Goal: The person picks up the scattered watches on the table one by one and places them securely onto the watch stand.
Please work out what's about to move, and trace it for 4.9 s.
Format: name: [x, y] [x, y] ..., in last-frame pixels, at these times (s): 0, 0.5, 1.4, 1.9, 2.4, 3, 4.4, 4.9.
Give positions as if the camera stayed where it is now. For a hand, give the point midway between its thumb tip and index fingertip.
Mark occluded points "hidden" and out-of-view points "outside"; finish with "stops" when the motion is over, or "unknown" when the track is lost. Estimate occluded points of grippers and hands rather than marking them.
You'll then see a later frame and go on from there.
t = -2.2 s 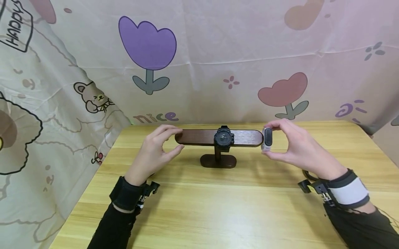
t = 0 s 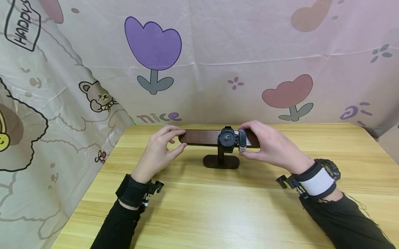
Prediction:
left hand: [187, 139] [187, 139] [187, 139] [187, 139] [189, 140] [202, 149] [239, 187] [242, 195]
right hand: [245, 143] [243, 142] [244, 143] [245, 142] [254, 142] [275, 146] [330, 167] [332, 173]

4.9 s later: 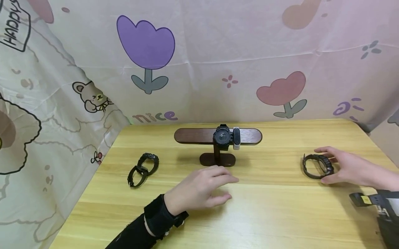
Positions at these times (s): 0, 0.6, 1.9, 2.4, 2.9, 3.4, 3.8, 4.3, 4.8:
large black digital watch: [318, 166] [317, 165] [309, 160] [306, 159] [305, 158] [300, 155] [297, 151] [291, 145] [283, 139]
left hand: [238, 192] [237, 191] [236, 189] [236, 189] [235, 189] [230, 181] [220, 170] [201, 150] [187, 140]
right hand: [325, 168] [322, 168] [311, 163] [307, 163] [305, 162] [303, 159] [299, 155] [292, 148] [284, 142]

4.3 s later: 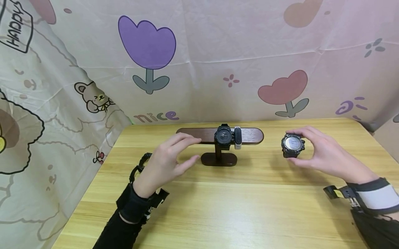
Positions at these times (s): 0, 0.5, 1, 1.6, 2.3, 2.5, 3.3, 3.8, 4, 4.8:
large black digital watch: [292, 145] [285, 139] [276, 136] [265, 136] [256, 136] [253, 136] stops
left hand: [202, 150] [188, 140] [186, 139] [185, 139] [185, 139] [185, 139] [186, 138] [186, 139] [184, 138] [162, 137]
right hand: [294, 148] [285, 142] [276, 139] [266, 138] [257, 139] [254, 139] [251, 139] [254, 139] stops

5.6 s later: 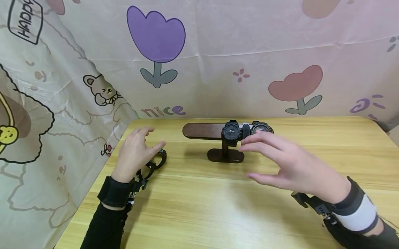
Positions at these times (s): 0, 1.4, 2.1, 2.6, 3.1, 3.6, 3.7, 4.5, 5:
black round sports watch: [158, 159] [158, 155] [159, 155] [159, 151] [160, 143] [159, 140] [159, 140] [162, 136] [164, 135]
left hand: [160, 138] [160, 157] [160, 159] [160, 153] [162, 146] [161, 141] [161, 141] [164, 138] [166, 137]
right hand: [246, 164] [224, 203] [222, 206] [222, 206] [222, 206] [222, 207] [222, 207] [222, 206] [223, 204]

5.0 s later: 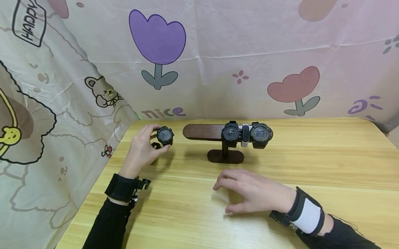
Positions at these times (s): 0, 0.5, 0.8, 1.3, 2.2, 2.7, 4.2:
black round sports watch: [165, 136] [166, 135] [168, 136] [170, 135] [173, 133] [177, 133] [206, 133]
left hand: [166, 138] [168, 138] [169, 138] [171, 137] [174, 136] [179, 135] [208, 136]
right hand: [223, 204] [224, 193] [228, 179] [248, 151] [276, 135] [274, 137] [272, 136]

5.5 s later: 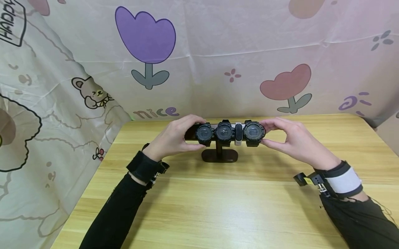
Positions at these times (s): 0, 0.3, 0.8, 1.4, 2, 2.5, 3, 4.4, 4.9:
left hand: [208, 135] [208, 136] [207, 135] [185, 133] [160, 141] [149, 148] [146, 154] stops
right hand: [265, 134] [265, 134] [266, 134] [271, 131] [267, 134] [253, 152] [233, 175] [220, 187] [221, 185]

